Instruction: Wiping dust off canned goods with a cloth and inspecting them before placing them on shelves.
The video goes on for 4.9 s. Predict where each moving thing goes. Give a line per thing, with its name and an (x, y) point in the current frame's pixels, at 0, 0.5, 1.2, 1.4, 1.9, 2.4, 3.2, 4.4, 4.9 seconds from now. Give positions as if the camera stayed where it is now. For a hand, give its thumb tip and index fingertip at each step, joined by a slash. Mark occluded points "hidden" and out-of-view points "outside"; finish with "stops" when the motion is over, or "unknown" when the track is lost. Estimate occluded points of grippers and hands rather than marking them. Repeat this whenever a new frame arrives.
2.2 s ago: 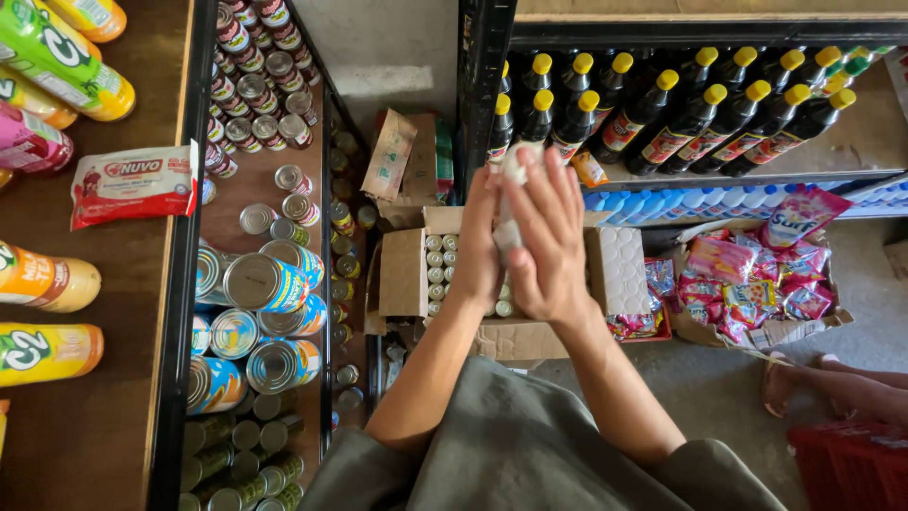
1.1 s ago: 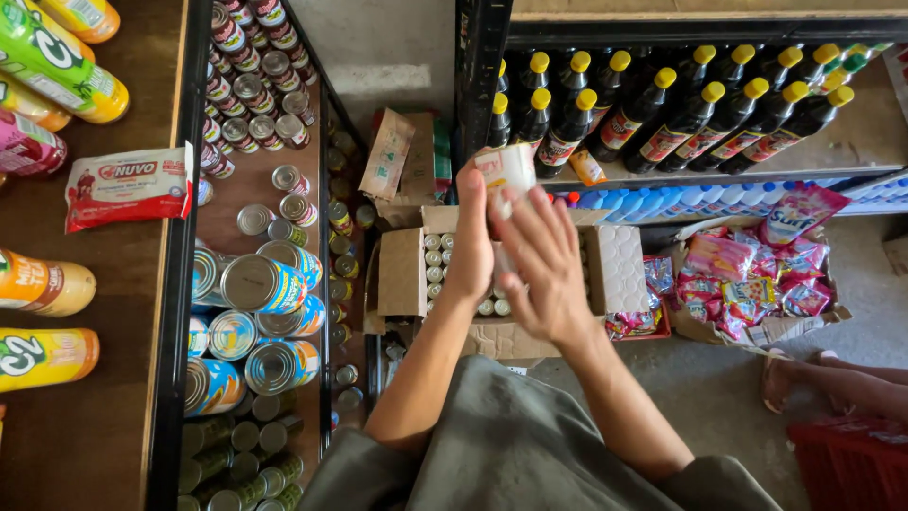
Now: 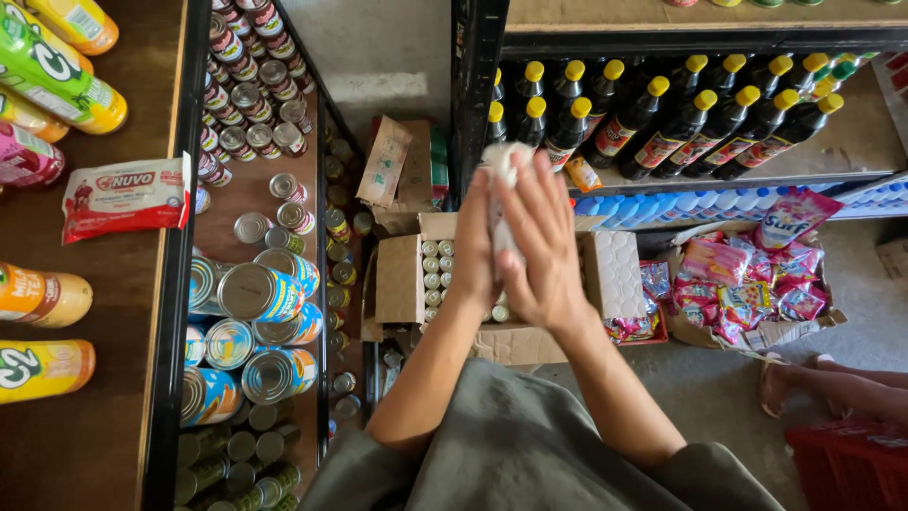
white Century tuna can: (499, 187) (501, 186) (503, 198) (506, 193) (501, 190) (499, 209) (492, 195) (506, 222) (505, 215)
white wiping cloth: (505, 173) (494, 197) (510, 185) (490, 211) (486, 212) (516, 184) (496, 224) (541, 190) (537, 200)
left hand: (490, 156)/(524, 169) (484, 177)/(512, 180) (500, 182)/(526, 160) (476, 174)/(509, 173) (486, 181)/(504, 170) (492, 184)/(511, 177) (455, 177)/(496, 174) (488, 185)/(519, 182) (485, 186)/(514, 184)
right hand: (502, 258)/(497, 179) (498, 282)/(488, 207) (509, 265)/(500, 191) (495, 289)/(485, 220) (486, 290)/(479, 225) (516, 255)/(507, 185) (496, 289)/(485, 227) (553, 200)/(528, 184) (529, 210)/(509, 211)

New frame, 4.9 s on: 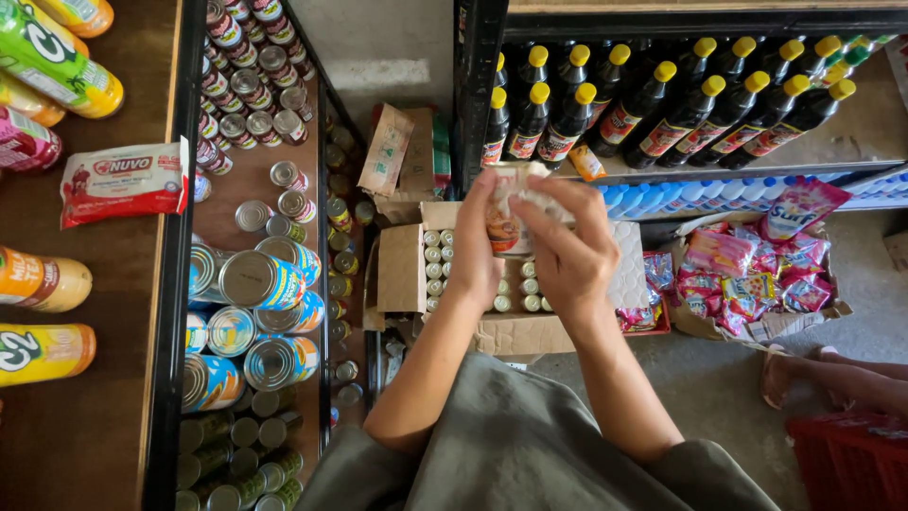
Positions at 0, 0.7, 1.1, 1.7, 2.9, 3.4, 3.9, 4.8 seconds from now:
white Century tuna can: (508, 210) (494, 178) (485, 180) (512, 209) (502, 186) (511, 204) (506, 211) (506, 214)
white wiping cloth: (541, 196) (510, 206) (505, 210) (542, 146) (510, 177) (540, 144) (535, 150) (542, 152)
left hand: (487, 181)/(517, 178) (477, 161)/(510, 162) (459, 159)/(495, 164) (499, 162)/(528, 155) (474, 170)/(526, 168) (491, 162)/(530, 163) (497, 165)/(537, 162) (500, 166)/(534, 170)
right hand: (532, 206)/(511, 207) (488, 295)/(493, 226) (505, 277)/(489, 235) (528, 230)/(518, 168) (490, 265)/(480, 203) (514, 240)/(520, 154) (513, 260)/(506, 170) (505, 264)/(504, 172)

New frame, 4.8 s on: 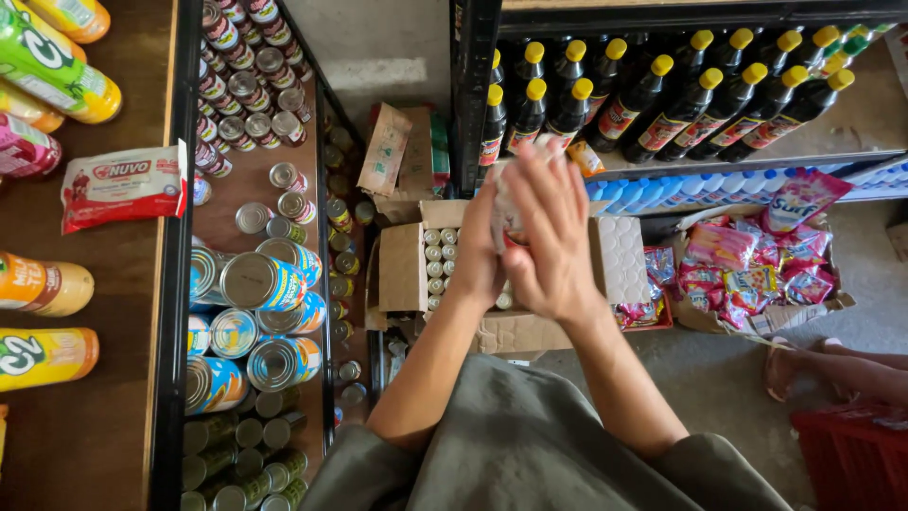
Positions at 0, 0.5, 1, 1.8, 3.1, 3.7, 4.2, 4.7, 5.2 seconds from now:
white Century tuna can: (506, 210) (497, 206) (502, 176) (496, 212) (505, 203) (501, 183) (500, 182) (506, 184) (516, 207)
white wiping cloth: (542, 148) (520, 162) (497, 193) (531, 157) (512, 175) (492, 214) (491, 225) (498, 220) (552, 188)
left hand: (500, 162)/(535, 166) (488, 157)/(531, 156) (469, 165)/(525, 163) (489, 158)/(528, 168) (501, 158)/(538, 169) (469, 161)/(525, 168) (474, 156)/(511, 168) (492, 161)/(522, 169) (548, 231)/(532, 170)
right hand: (506, 260)/(504, 168) (493, 267)/(490, 181) (495, 287)/(482, 210) (496, 271)/(495, 180) (507, 256)/(505, 169) (493, 287)/(486, 218) (492, 288)/(488, 222) (499, 285)/(501, 209) (552, 193)/(541, 181)

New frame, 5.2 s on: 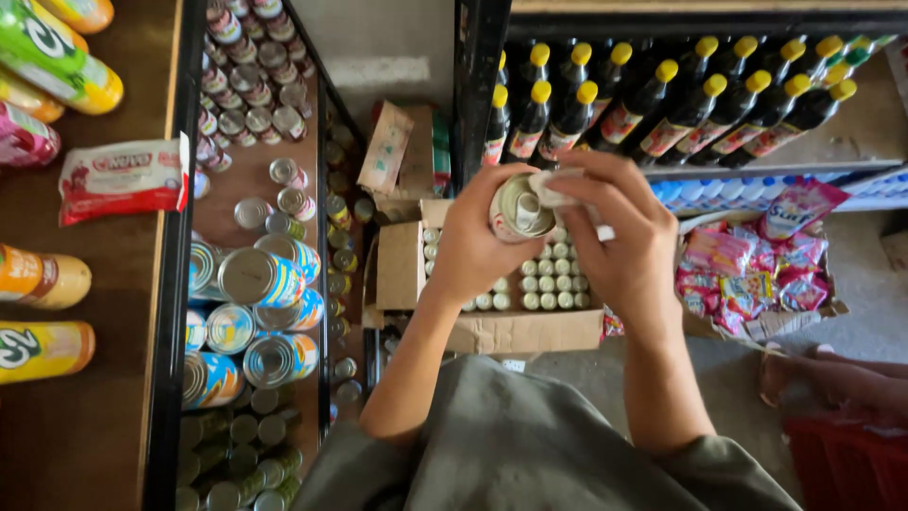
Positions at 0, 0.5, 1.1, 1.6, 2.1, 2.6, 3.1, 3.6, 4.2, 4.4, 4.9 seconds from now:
white wiping cloth: (556, 190) (542, 209) (532, 219) (517, 218) (534, 222) (541, 225) (543, 196) (541, 192) (543, 224) (544, 220) (544, 214)
left hand: (551, 233)/(536, 171) (539, 199)/(518, 158) (521, 203)/(518, 164) (540, 209)/(525, 170) (538, 207)/(527, 171) (549, 209)/(529, 171) (541, 211)/(525, 173) (544, 200)/(520, 165) (551, 221)/(524, 176) stops
right hand: (556, 195)/(545, 183) (549, 217)/(542, 214) (547, 227)/(542, 218) (535, 221)/(515, 221) (556, 231)/(515, 232) (570, 229)/(519, 222) (578, 213)/(551, 192) (567, 225)/(552, 199) (567, 228)/(530, 225) (563, 235)/(529, 226) (561, 227)/(533, 214)

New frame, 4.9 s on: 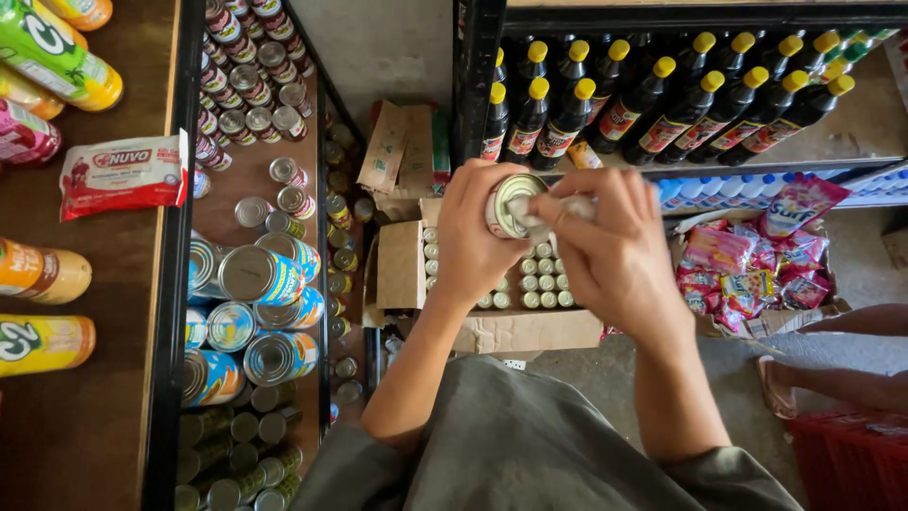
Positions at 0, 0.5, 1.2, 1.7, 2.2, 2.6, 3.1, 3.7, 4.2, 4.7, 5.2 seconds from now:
white Century tuna can: (515, 206) (524, 208) (526, 208) (532, 207) (533, 210) (522, 202) (521, 201) (522, 203) (528, 208) (519, 205) (520, 203)
white wiping cloth: (546, 212) (536, 213) (537, 218) (566, 198) (581, 221) (582, 231) (546, 229) (534, 222) (540, 229) (548, 228) (547, 225)
left hand: (551, 212)/(527, 172) (551, 219)/(535, 173) (565, 214)/(539, 172) (556, 211)/(547, 170) (561, 216)/(549, 176) (550, 206)/(533, 167) (553, 211)/(539, 172) (545, 219)/(537, 167) (567, 223)/(542, 173) (550, 211)/(531, 167) (555, 210)/(530, 167)
right hand: (564, 225)/(535, 212) (548, 216)/(545, 214) (548, 218)/(544, 213) (563, 187)/(567, 189) (550, 202)/(547, 201) (557, 205)/(555, 211) (528, 221)/(522, 218) (545, 224)/(541, 225) (552, 227)/(547, 231) (549, 229)/(548, 228) (558, 226)/(555, 226)

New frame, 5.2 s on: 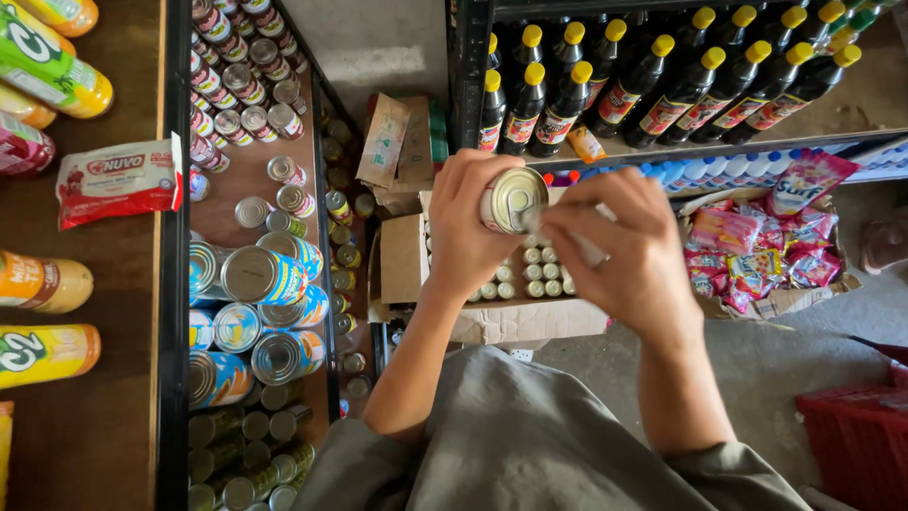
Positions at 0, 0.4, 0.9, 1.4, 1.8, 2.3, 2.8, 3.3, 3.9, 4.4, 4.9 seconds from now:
white Century tuna can: (512, 200) (512, 207) (484, 177) (490, 184) (487, 180) (489, 187) (464, 201) (404, 210) (386, 212) (373, 210) (360, 206)
white wiping cloth: (539, 221) (565, 206) (567, 216) (527, 179) (512, 199) (497, 217) (465, 212) (383, 231) (363, 256) (354, 245) (342, 238)
left hand: (548, 206)/(521, 163) (550, 214)/(529, 172) (549, 192)/(502, 144) (461, 156)/(505, 161) (457, 148)/(499, 157) (455, 163)/(508, 168) (432, 167)/(481, 177) (372, 178)/(421, 188) (352, 178)/(402, 193) (334, 172)/(382, 188) (323, 170)/(370, 186)
right hand: (550, 222)/(547, 222) (528, 216)/(524, 219) (588, 194)/(586, 175) (535, 205)/(524, 197) (515, 213)/(512, 208) (500, 229)/(495, 226) (463, 197)/(456, 202) (380, 225)/(370, 223) (347, 229)/(337, 234) (348, 223)/(337, 230) (336, 219)/(326, 227)

